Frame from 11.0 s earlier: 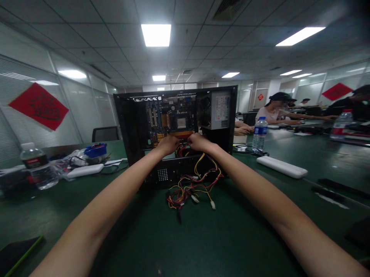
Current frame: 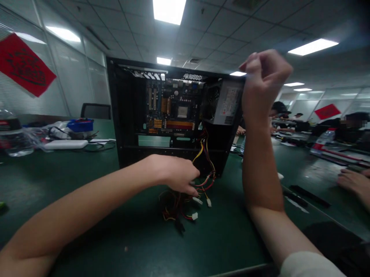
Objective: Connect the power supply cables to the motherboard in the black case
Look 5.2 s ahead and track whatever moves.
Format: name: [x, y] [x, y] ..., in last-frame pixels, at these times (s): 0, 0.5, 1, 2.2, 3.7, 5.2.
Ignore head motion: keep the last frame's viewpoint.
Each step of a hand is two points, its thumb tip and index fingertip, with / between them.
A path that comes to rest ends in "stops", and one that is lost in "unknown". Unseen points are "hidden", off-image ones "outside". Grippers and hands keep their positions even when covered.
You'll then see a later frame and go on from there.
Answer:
multicolored power supply cable bundle: [197, 187] [171, 163] [166, 168] [180, 122] [192, 151] [191, 123]
left hand: [194, 196]/[191, 183] [158, 156]/[151, 163] [147, 159]/[150, 163] [162, 128]/[178, 104] [193, 161]/[192, 165] [186, 120]/[190, 99]
right hand: [251, 57]/[239, 73] [190, 134]/[188, 136] [194, 146]/[191, 146] [173, 130]/[169, 127] [190, 133]/[187, 137] [192, 106]/[188, 100]

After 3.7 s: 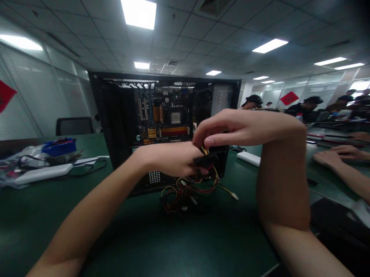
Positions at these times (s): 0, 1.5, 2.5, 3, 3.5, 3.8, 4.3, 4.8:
multicolored power supply cable bundle: [203, 163] [199, 135] [193, 143] [193, 146] [196, 149] [194, 149] [196, 150] [192, 148]
left hand: [205, 173]/[204, 177] [192, 132]/[193, 110] [187, 144]/[202, 119] [186, 148]/[197, 126] [183, 144]/[193, 123] [179, 145]/[187, 124] [184, 147]/[193, 124] [184, 148]/[194, 125]
right hand: [203, 148]/[195, 149] [200, 119]/[191, 111] [186, 132]/[175, 124] [188, 140]/[170, 125] [187, 145]/[170, 124] [177, 146]/[164, 126] [182, 147]/[169, 126] [183, 139]/[172, 125]

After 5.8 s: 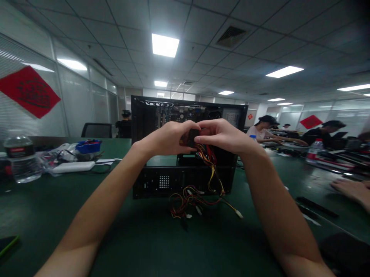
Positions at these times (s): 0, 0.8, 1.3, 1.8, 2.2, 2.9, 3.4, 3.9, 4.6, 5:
multicolored power supply cable bundle: [203, 152] [210, 154] [211, 157] [213, 158] [212, 160] [215, 148] [218, 147] [215, 143] [202, 147] [186, 152]
left hand: [193, 150]/[199, 131] [203, 156]/[209, 141] [201, 161]/[207, 140] [201, 157]/[212, 140] [201, 155]/[214, 142] [207, 137]/[200, 130] [206, 138]/[205, 129] [206, 134]/[204, 127] [188, 135]/[191, 132] [180, 144]/[184, 142]
right hand: [194, 143]/[188, 137] [198, 157]/[199, 151] [268, 162]/[244, 166] [293, 177]/[282, 142] [205, 151]/[191, 126] [206, 131]/[202, 108] [215, 133]/[205, 123] [217, 129]/[209, 115] [213, 134]/[199, 126] [198, 147]/[194, 147]

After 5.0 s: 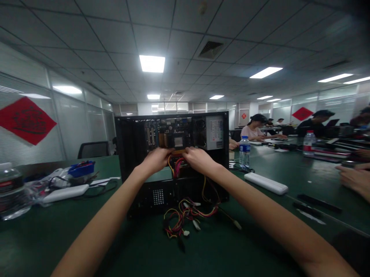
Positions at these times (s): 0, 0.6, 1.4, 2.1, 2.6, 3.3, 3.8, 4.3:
multicolored power supply cable bundle: [178, 164] [182, 170] [182, 171] [180, 169] [178, 169] [178, 170] [179, 170] [182, 170]
left hand: [171, 157]/[175, 154] [177, 163]/[178, 164] [177, 166]/[178, 164] [176, 164]/[176, 165] [176, 164]/[177, 164] [176, 165]/[174, 163] [176, 164]/[173, 162] [177, 164]/[176, 162]
right hand: [188, 158]/[186, 158] [194, 165]/[191, 167] [192, 168]/[190, 167] [187, 166]/[185, 165] [182, 164]/[179, 162] stops

